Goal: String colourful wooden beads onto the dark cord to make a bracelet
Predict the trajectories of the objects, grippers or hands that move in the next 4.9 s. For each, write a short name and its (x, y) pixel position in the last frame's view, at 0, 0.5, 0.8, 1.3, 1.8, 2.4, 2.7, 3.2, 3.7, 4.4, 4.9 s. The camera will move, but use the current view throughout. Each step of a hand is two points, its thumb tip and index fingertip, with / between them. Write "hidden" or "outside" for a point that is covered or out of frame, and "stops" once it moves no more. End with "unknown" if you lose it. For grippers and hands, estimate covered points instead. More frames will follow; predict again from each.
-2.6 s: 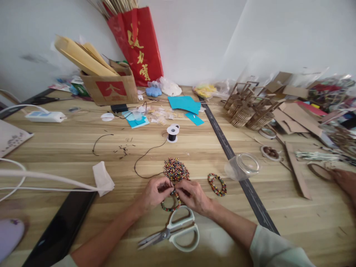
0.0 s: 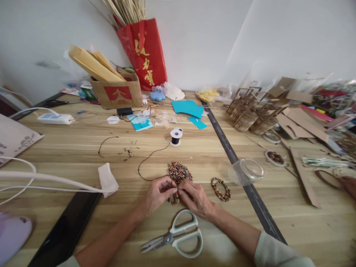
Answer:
left hand: (180, 190)/(174, 189) (180, 192)/(174, 188) (180, 195)/(174, 190) (176, 189)/(176, 191) (174, 191)/(174, 197) (174, 192)/(175, 196) (175, 190)/(175, 193) (175, 191)/(176, 194) (176, 189)/(175, 194) (174, 194)/(174, 197) (174, 194)/(174, 198)
right hand: (180, 192)/(179, 197) (180, 194)/(179, 198) (179, 194)/(182, 200) (181, 192)/(180, 198) (181, 196)/(184, 202) (181, 198)/(184, 203) (179, 195)/(184, 201) (180, 195)/(185, 202) (180, 193)/(184, 202) (181, 198)/(186, 203) (181, 199)/(186, 204)

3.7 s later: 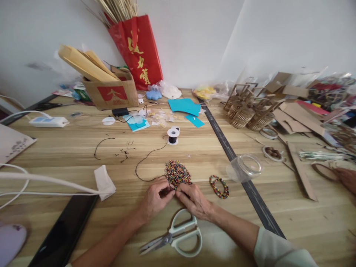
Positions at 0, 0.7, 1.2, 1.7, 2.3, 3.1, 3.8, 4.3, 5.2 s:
left hand: (173, 189)/(173, 194) (172, 194)/(172, 197) (172, 194)/(172, 198) (173, 192)/(173, 195) (172, 192)/(172, 195) (174, 193)/(174, 196) (174, 193)/(175, 195) (171, 195)/(172, 197) (170, 199)/(171, 199)
right hand: (177, 193)/(182, 202) (179, 198)/(184, 202) (179, 199)/(184, 203) (178, 197)/(183, 202) (178, 198)/(182, 203) (176, 190)/(174, 189) (177, 188)/(178, 193) (177, 191)/(178, 198) (178, 193)/(180, 200)

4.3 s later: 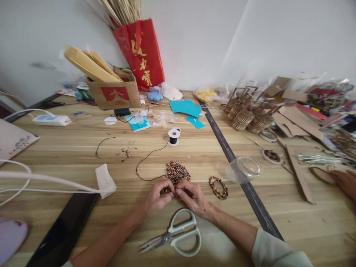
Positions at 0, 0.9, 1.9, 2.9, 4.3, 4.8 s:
multicoloured bead bracelet: (167, 191) (166, 193) (163, 185) (165, 183) (170, 183) (170, 183)
white-handled scissors: (172, 236) (172, 236) (170, 238) (183, 209) (185, 206) (185, 205)
left hand: (171, 194)/(172, 196) (170, 199)/(171, 198) (166, 180)/(164, 182) (167, 179)/(164, 180) (173, 182)/(169, 184) (173, 183)/(169, 185)
right hand: (177, 191)/(178, 197) (178, 192)/(180, 199) (185, 245)/(171, 234) (197, 227)/(174, 207) (188, 207)/(175, 208) (188, 206)/(175, 207)

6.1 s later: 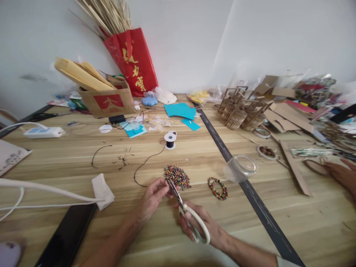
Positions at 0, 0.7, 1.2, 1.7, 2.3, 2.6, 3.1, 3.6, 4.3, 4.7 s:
multicoloured bead bracelet: (168, 189) (169, 188) (168, 187) (166, 191) (164, 190) (165, 191) (165, 190) (166, 192) (170, 196) (166, 198)
white-handled scissors: (185, 211) (189, 207) (191, 207) (189, 201) (187, 204) (187, 200) (188, 199) (188, 200) stops
left hand: (171, 187)/(169, 188) (170, 188)/(165, 186) (169, 189)/(165, 183) (166, 187)/(165, 183) (164, 185)/(163, 182) (165, 186)/(163, 182) (165, 186)/(163, 183) (166, 188)/(166, 184) (172, 193)/(174, 190) (169, 189)/(172, 192)
right hand: (186, 213)/(180, 218) (191, 213)/(179, 210) (189, 220)/(181, 204) (185, 213)/(182, 193) (185, 215)/(181, 197) (187, 211)/(183, 193) (188, 207)/(183, 192) (187, 208)/(183, 193) (186, 214)/(182, 197) (186, 213)/(181, 198)

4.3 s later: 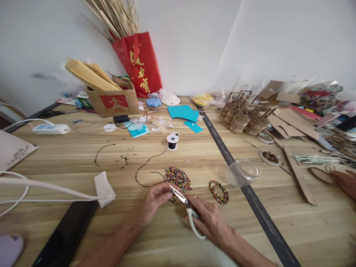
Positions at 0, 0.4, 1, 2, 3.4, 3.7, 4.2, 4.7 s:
multicoloured bead bracelet: (171, 197) (167, 198) (164, 199) (166, 200) (166, 202) (167, 202) (168, 201) (156, 182)
left hand: (173, 194)/(175, 191) (171, 190)/(173, 193) (171, 189)/(170, 195) (172, 192)/(173, 196) (176, 194)/(175, 198) (177, 195)/(177, 199) (175, 193)/(177, 194) (156, 175)/(159, 171)
right hand: (187, 216)/(183, 198) (186, 215)/(182, 199) (185, 215)/(182, 198) (188, 210)/(185, 193) (190, 207)/(185, 192) (188, 210)/(186, 193) stops

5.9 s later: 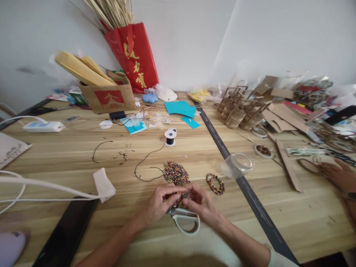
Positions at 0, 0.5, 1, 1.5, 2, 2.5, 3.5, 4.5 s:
multicoloured bead bracelet: (178, 200) (182, 203) (203, 176) (211, 180) stops
dark cord: (136, 173) (136, 173) (136, 173) (139, 164) (140, 164) (138, 166) (137, 171) (146, 164)
left hand: (181, 196)/(187, 192) (183, 201)/(188, 190) (159, 174)/(161, 174) (152, 173)/(154, 174) (141, 171)/(145, 172) (137, 175)/(138, 179) (134, 162)/(134, 158) (147, 166)/(149, 167)
right hand: (182, 199)/(183, 198) (182, 205)/(184, 208) (210, 176)/(210, 178) (216, 181)/(219, 184) (172, 184)/(170, 182) (171, 180)/(168, 178) (181, 161)/(183, 165) (174, 169)/(171, 167)

